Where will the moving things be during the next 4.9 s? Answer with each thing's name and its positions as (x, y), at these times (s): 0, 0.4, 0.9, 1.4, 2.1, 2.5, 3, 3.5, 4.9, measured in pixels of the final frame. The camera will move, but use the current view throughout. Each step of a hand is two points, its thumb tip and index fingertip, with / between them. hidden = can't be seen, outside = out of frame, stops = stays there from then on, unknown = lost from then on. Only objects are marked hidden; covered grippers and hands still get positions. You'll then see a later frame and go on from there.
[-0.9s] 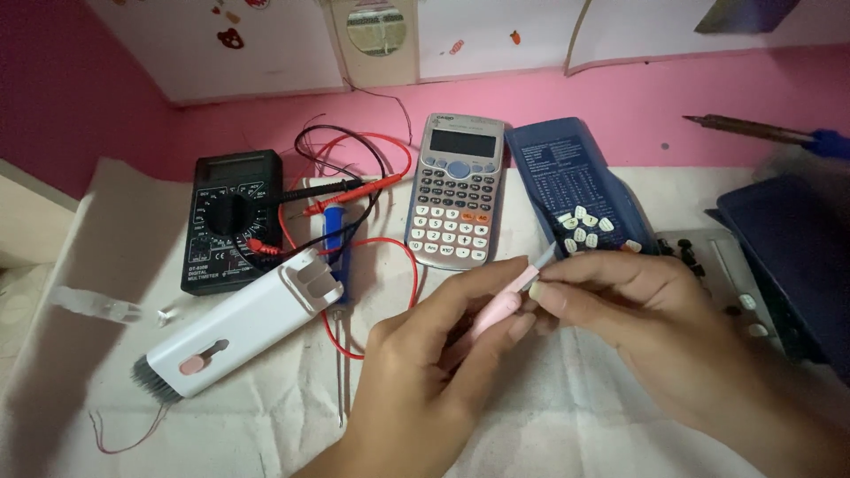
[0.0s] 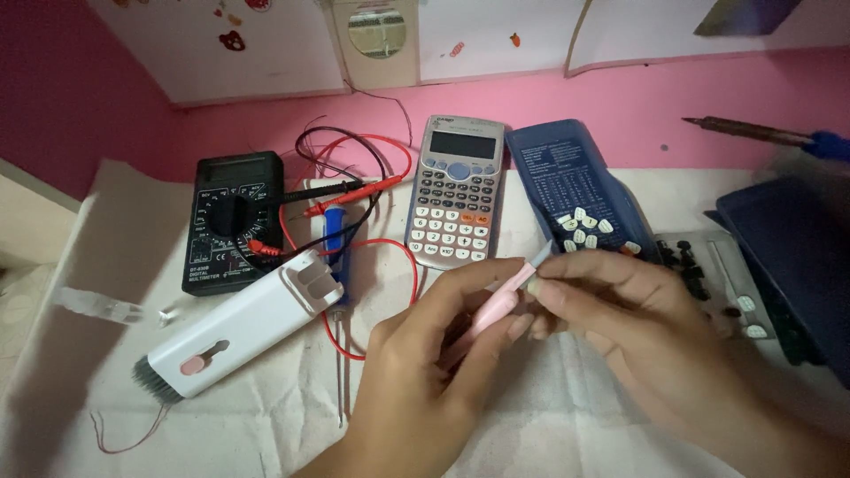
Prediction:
pink cleaning pen with grey tip: (497, 308) (501, 312) (501, 311) (503, 314) (503, 316) (506, 318) (510, 326) (510, 327) (499, 321)
left hand: (515, 324)/(520, 270) (524, 328)/(528, 273) (525, 327)/(527, 275) (525, 333)/(524, 282) (524, 329)/(523, 285) (527, 335)/(528, 288) (534, 340)/(540, 295) (537, 339)/(544, 292) (526, 331)/(531, 298)
right hand: (549, 297)/(533, 278) (547, 308)/(549, 285) (546, 294)/(545, 277) (541, 308)/(551, 284) (546, 308)/(549, 282) (544, 306)/(553, 268) (548, 304)/(561, 258) (551, 304)/(563, 262) (542, 304)/(549, 266)

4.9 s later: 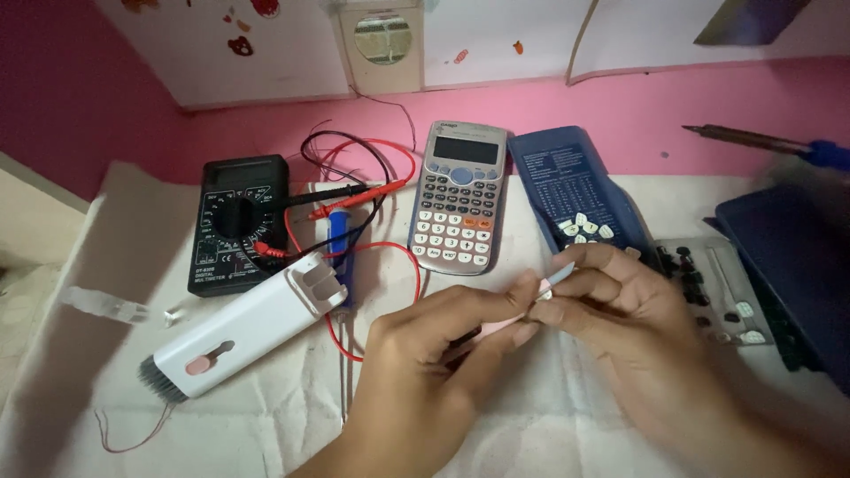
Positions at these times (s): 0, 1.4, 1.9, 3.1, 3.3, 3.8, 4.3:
pink cleaning pen with grey tip: (503, 323) (523, 307) (503, 325) (510, 321) (512, 324) (515, 327) (510, 320)
left hand: (531, 333)/(535, 300) (517, 330)/(535, 315) (530, 336)/(540, 317) (532, 336)/(539, 293) (536, 340)/(540, 302) (532, 344)/(546, 316) (535, 333)/(540, 310)
right hand: (545, 307)/(552, 269) (543, 308)/(555, 270) (546, 308)/(559, 272) (548, 315)/(553, 292) (550, 320)/(566, 298) (542, 318)/(570, 306) (543, 313)/(563, 293)

